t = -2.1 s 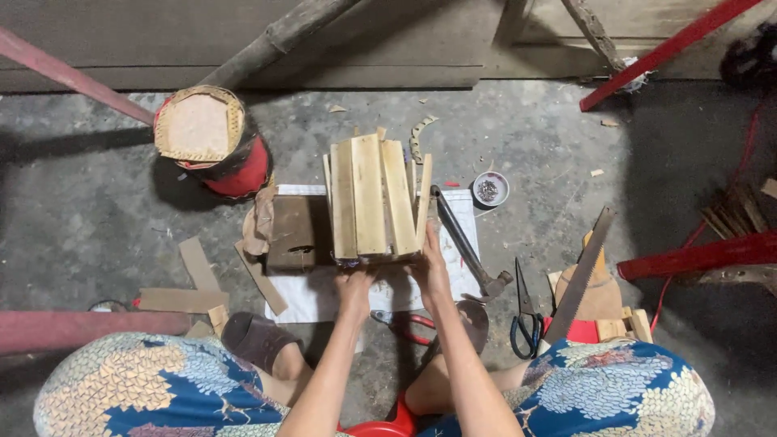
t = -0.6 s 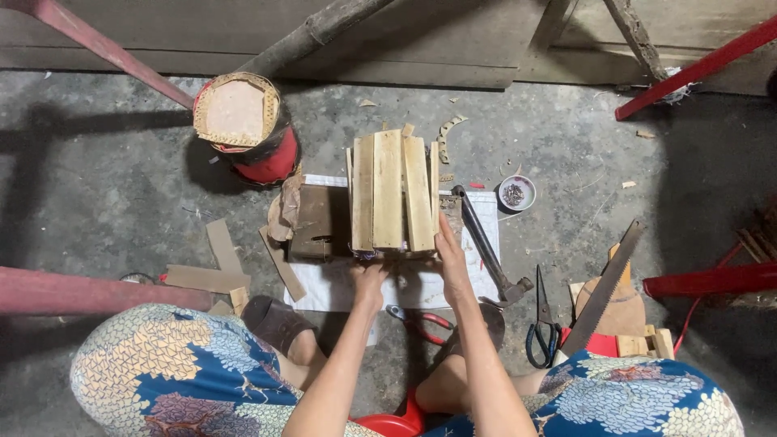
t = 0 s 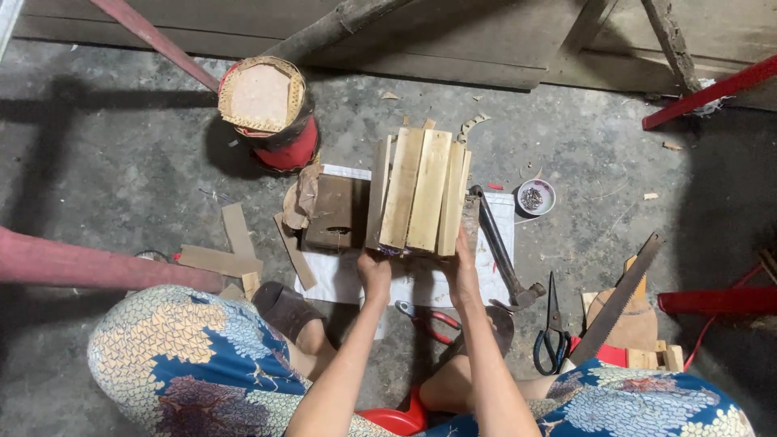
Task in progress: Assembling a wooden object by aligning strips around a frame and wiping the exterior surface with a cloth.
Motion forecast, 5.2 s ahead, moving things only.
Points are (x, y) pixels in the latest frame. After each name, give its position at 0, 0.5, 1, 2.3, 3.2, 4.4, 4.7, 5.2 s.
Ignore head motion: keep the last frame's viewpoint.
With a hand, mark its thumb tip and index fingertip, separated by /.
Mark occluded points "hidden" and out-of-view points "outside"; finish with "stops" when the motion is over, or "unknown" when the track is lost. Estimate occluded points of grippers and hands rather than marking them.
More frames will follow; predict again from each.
wooden slatted drum-shaped frame: (418, 192) (411, 194) (410, 193) (406, 190) stops
white-backed sanding cloth: (381, 327) (381, 327) (381, 327) (381, 327) (423, 334) (414, 208) (430, 162) (415, 211)
left hand: (383, 262)/(380, 253) (380, 265)/(367, 251) (386, 264)/(370, 252) (350, 261)/(338, 249) (417, 312)/(414, 303) (392, 229)/(411, 231) (392, 230)/(401, 246) (392, 232)/(410, 230)
right hand: (458, 230)/(457, 214) (452, 233)/(454, 217) (469, 231)/(463, 224) (507, 384)/outside (432, 292)/(425, 253) (436, 209)/(415, 191) (445, 156)/(431, 146) (413, 207)/(414, 201)

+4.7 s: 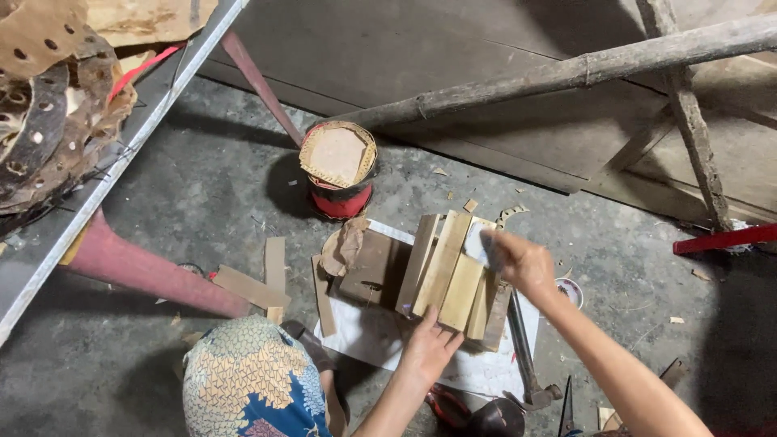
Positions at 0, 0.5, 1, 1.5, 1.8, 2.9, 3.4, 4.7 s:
white-backed sanding cloth: (481, 245) (456, 287) (466, 271) (464, 251) (471, 247) (461, 297) (462, 280) (462, 288)
left hand: (434, 302)/(432, 316) (434, 303)/(446, 303) (432, 304)/(440, 309) (428, 302)/(428, 308) (429, 304)/(428, 313) (430, 299)/(442, 305) stops
right hand: (495, 242)/(484, 231) (455, 282)/(454, 276) (480, 264)/(461, 257) (472, 253)/(459, 242) (495, 250)/(473, 233) (478, 300)/(449, 281) (492, 278)/(461, 260) (478, 279)/(452, 268)

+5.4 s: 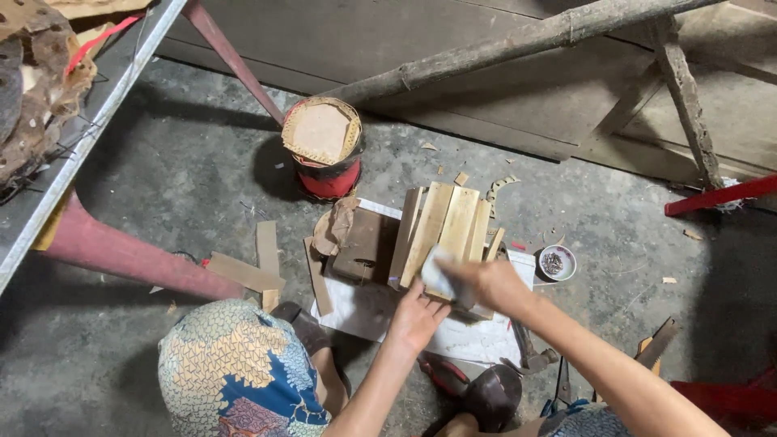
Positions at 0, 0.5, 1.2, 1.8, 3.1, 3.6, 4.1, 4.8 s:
white-backed sanding cloth: (442, 274) (433, 269) (432, 282) (486, 249) (480, 248) (471, 264) (468, 252) (480, 233)
left hand: (419, 275)/(435, 279) (417, 274)/(431, 279) (420, 292)/(417, 282) (434, 302)/(447, 322) (453, 292)/(464, 288) (449, 283)/(457, 282) (450, 285)/(454, 282) (447, 290)/(451, 286)
right hand: (466, 283)/(435, 263) (453, 278)/(432, 254) (436, 342)/(433, 303) (497, 272)/(493, 267) (480, 271)/(477, 238) (477, 293)/(472, 253) (464, 294)/(467, 243) (484, 263)/(479, 222)

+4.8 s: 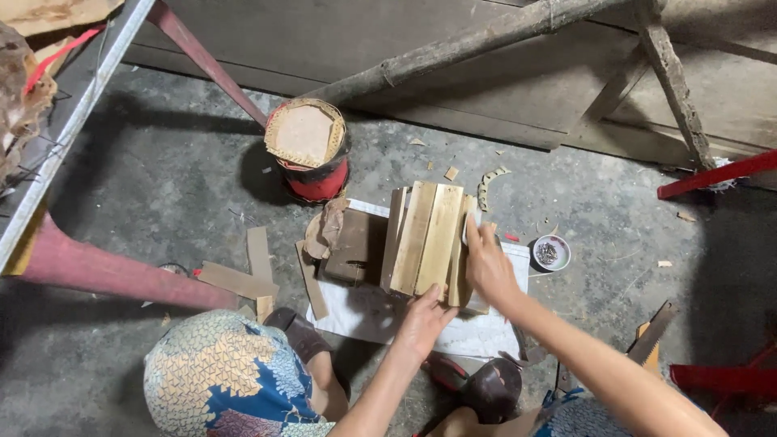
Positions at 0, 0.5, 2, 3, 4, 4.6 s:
white-backed sanding cloth: (471, 226) (476, 211) (467, 246) (477, 216) (469, 240) (475, 223)
right hand: (477, 255)/(470, 214) (489, 237)/(485, 200) (478, 266)/(473, 227) (483, 247)/(476, 215) (492, 265)/(471, 239) (499, 246)/(479, 226)

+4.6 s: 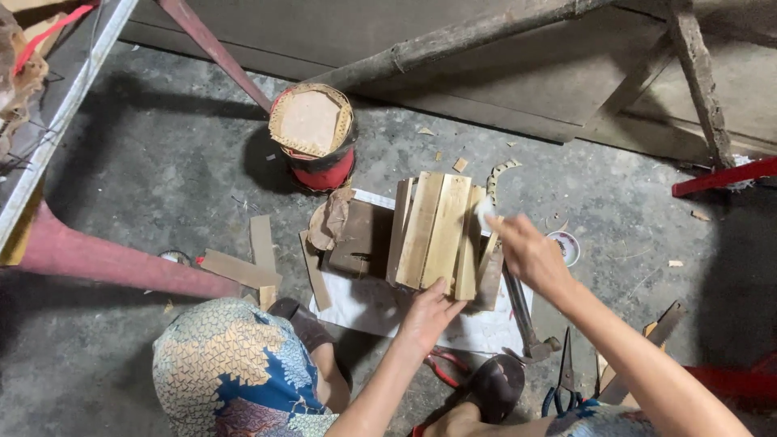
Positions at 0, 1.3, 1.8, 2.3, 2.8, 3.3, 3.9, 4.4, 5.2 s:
white-backed sanding cloth: (484, 217) (489, 228) (520, 192) (484, 263) (487, 215) (503, 214) (500, 215) (492, 246) (465, 284)
right hand: (508, 242)/(488, 220) (505, 232)/(497, 213) (528, 211)/(525, 182) (494, 282)/(478, 273) (489, 247)/(480, 217) (503, 227)/(500, 217) (504, 235)/(496, 209) (516, 262)/(504, 250) (498, 297)/(472, 295)

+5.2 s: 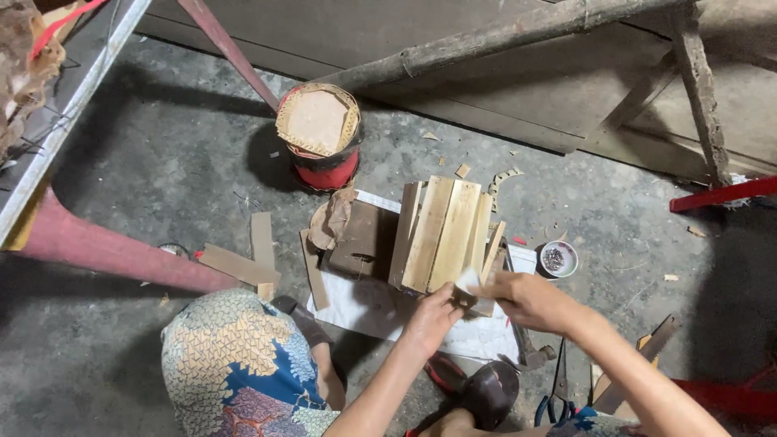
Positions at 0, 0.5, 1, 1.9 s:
white-backed sanding cloth: (466, 288) (482, 225) (489, 208) (477, 280)
right hand: (498, 301)/(473, 299) (499, 254)/(478, 231) (496, 238)/(486, 227) (497, 314)/(476, 287)

